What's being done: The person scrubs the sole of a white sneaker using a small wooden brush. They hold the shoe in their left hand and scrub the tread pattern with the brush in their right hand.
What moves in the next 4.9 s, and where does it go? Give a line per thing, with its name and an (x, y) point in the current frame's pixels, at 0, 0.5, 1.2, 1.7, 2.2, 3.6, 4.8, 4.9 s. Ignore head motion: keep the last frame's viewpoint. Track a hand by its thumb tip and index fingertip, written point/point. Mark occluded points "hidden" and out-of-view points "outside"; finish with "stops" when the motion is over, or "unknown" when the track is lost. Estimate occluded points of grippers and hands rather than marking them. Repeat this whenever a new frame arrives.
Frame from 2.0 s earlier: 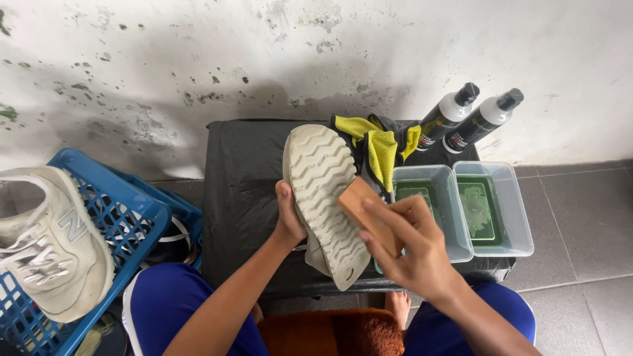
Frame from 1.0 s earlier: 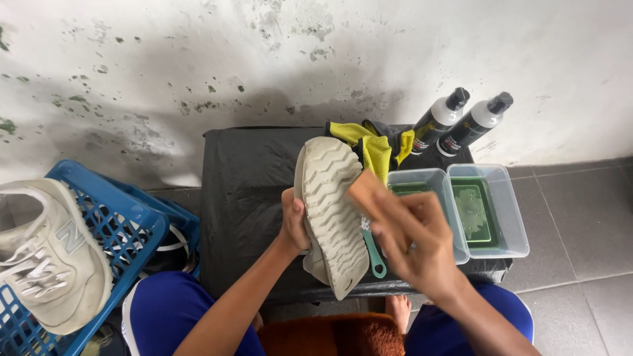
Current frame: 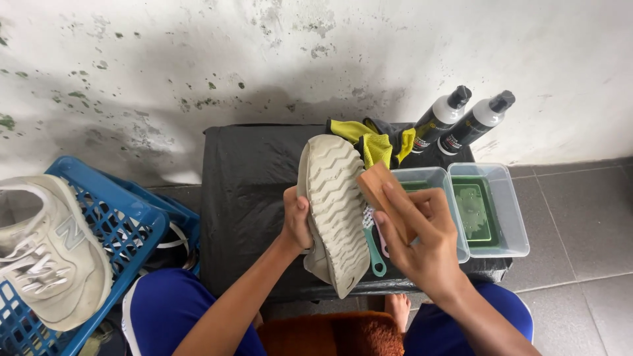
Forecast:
white sneaker: (334, 213) (334, 213) (337, 215) (339, 214) (339, 217) (342, 218) (347, 223) (348, 223)
small wooden brush: (388, 201) (390, 200) (390, 198) (386, 203) (367, 221) (387, 194) (389, 198) (400, 181)
left hand: (303, 200)/(339, 191) (302, 201)/(340, 190) (307, 202)/(343, 194) (314, 206)/(343, 204) (315, 208)/(342, 200) (324, 218)/(341, 208) (330, 224)/(344, 217) (330, 225)/(346, 217)
right hand: (377, 216)/(385, 184) (380, 216)/(387, 186) (379, 215)/(391, 182) (379, 221)/(388, 188) (362, 250)/(371, 210) (381, 218)/(393, 186) (390, 227)/(394, 193) (402, 200)/(407, 171)

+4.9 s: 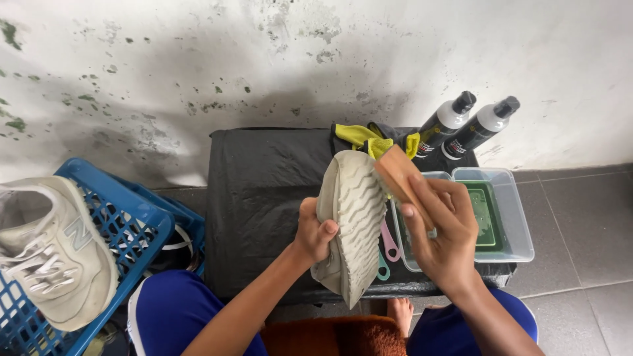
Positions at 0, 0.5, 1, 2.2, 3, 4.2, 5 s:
small wooden brush: (405, 186) (387, 205) (396, 186) (380, 215) (380, 223) (381, 217) (373, 234)
left hand: (334, 228)/(350, 221) (337, 230)/(350, 220) (341, 232)/(344, 227) (342, 230)/(350, 223) (340, 228)/(353, 215) (334, 223)/(349, 214) (329, 218)/(349, 206)
right hand: (406, 204)/(412, 176) (392, 233)/(397, 199) (395, 212)/(401, 180) (377, 247)/(389, 212) (376, 255)/(384, 220) (384, 240)/(391, 209) (370, 257)/(381, 228)

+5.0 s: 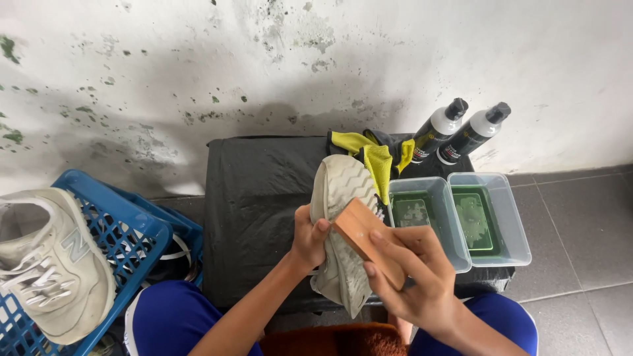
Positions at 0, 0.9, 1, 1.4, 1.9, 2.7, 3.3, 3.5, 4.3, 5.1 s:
white sneaker: (344, 234) (342, 233) (343, 232) (344, 233) (342, 233) (340, 235) (341, 230) (337, 229) (337, 227) (339, 223)
small wooden brush: (369, 240) (371, 239) (379, 225) (392, 209) (372, 234) (363, 246) (388, 218) (378, 221) (371, 223) (375, 220)
left hand: (325, 225)/(345, 212) (320, 224)/(343, 213) (320, 221)/(338, 218) (322, 222)/(341, 218) (318, 221)/(340, 211) (317, 220)/(341, 210) (311, 209)/(331, 218) (307, 212)/(328, 216) (308, 215)/(334, 203) (314, 213)/(328, 216)
right hand: (366, 264)/(376, 234) (367, 262)/(375, 233) (375, 243)/(385, 218) (384, 223)/(397, 200) (366, 257)/(377, 226) (360, 272)/(368, 242) (382, 230)/(392, 208) (375, 237)/(383, 213) (366, 248)/(375, 218) (371, 240)/(380, 209)

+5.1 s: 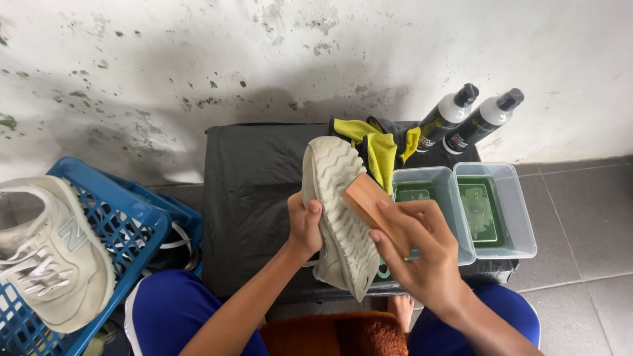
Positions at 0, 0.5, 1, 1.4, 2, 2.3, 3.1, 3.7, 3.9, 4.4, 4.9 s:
white sneaker: (340, 216) (339, 219) (335, 219) (335, 219) (337, 216) (337, 216) (321, 197) (326, 206) stops
small wooden brush: (378, 214) (392, 206) (374, 220) (368, 234) (370, 228) (368, 230) (386, 199) (366, 217) (377, 206) (367, 219) (364, 225)
left hand: (315, 206)/(329, 209) (308, 205)/(330, 206) (306, 205)/(330, 202) (310, 207)/(330, 208) (310, 203)/(331, 201) (310, 202)/(330, 207) (270, 172)/(309, 155) (290, 198)/(322, 176) (296, 195)/(325, 180) (298, 197)/(324, 186) (297, 195)/(326, 189)
right hand: (373, 234)/(383, 202) (391, 217)/(400, 194) (368, 242)/(375, 216) (367, 258)/(373, 227) (367, 252)/(372, 225) (365, 255)/(372, 223) (384, 214)/(392, 187) (363, 243)/(368, 212) (372, 227)/(378, 200) (366, 243)/(369, 212) (362, 251)/(365, 219)

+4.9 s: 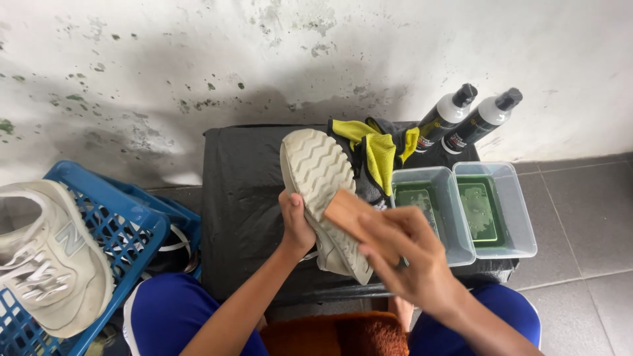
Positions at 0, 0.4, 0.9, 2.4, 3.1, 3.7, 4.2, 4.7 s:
white sneaker: (324, 204) (327, 203) (321, 200) (321, 200) (321, 202) (316, 195) stops
small wooden brush: (361, 224) (373, 202) (371, 204) (368, 207) (368, 208) (373, 202) (352, 229) (364, 209)
left hand: (293, 196)/(323, 189) (290, 196)/(322, 182) (280, 191)/(315, 179) (281, 189)/(315, 187) (279, 187)/(315, 176) (267, 182)/(301, 164) (268, 182)/(302, 161) (268, 182)/(306, 166)
right hand: (360, 251)/(362, 219) (370, 225)/(374, 195) (368, 222)/(373, 194) (365, 231)/(368, 200) (365, 234)/(366, 204) (368, 221)/(372, 194) (350, 258)/(350, 225) (359, 236)/(360, 205)

